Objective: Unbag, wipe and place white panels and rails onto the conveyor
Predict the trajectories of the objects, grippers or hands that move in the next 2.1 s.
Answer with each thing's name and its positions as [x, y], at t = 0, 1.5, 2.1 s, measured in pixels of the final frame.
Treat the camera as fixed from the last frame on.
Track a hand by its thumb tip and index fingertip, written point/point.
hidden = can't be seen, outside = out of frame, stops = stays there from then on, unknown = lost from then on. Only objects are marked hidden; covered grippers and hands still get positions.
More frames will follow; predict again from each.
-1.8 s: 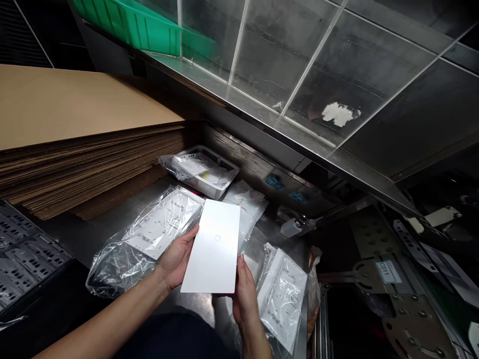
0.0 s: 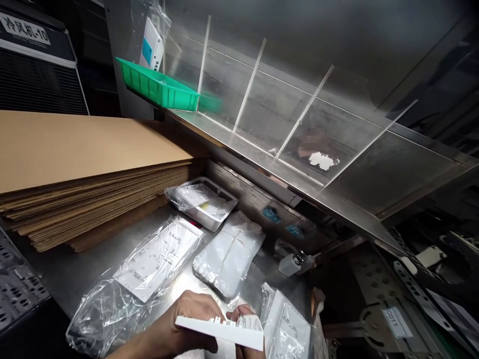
white panel with perforated rail: [221, 330] [225, 313] [223, 313]
left hand: [223, 347]/[223, 349] [216, 294]/[227, 303] [219, 295]/[227, 297]

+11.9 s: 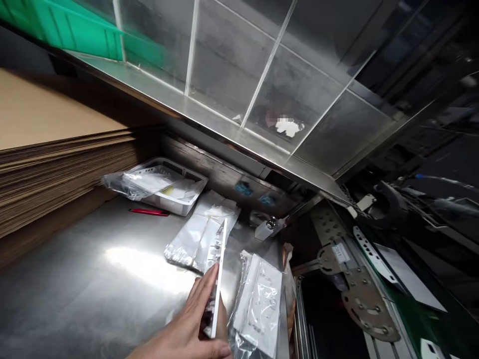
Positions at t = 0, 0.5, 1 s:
white panel with perforated rail: [217, 281] [209, 296] [198, 285]
left hand: [223, 354]/[215, 271] [197, 310]/[200, 306] [197, 250]/[207, 258]

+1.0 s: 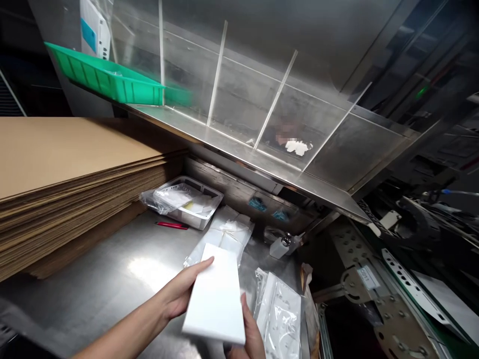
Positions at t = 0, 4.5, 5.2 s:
white panel with perforated rail: [216, 295] [225, 257] [216, 265]
small white wipe: hidden [285, 240] [214, 272]
left hand: [216, 260]/[224, 270] [210, 268]/[213, 257] [200, 284]/[198, 258]

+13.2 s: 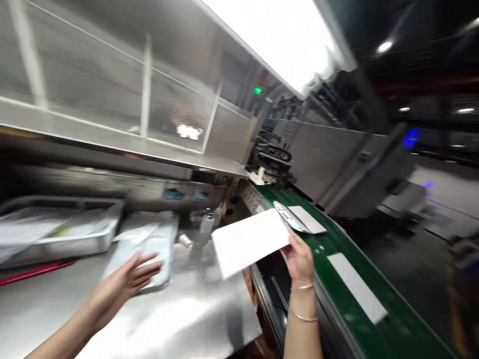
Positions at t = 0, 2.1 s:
white panel: [251, 242] [104, 301]
left hand: [137, 252]/[161, 256] [80, 278]/[115, 272]
right hand: [291, 241]/[287, 235] [185, 294]/[185, 304]

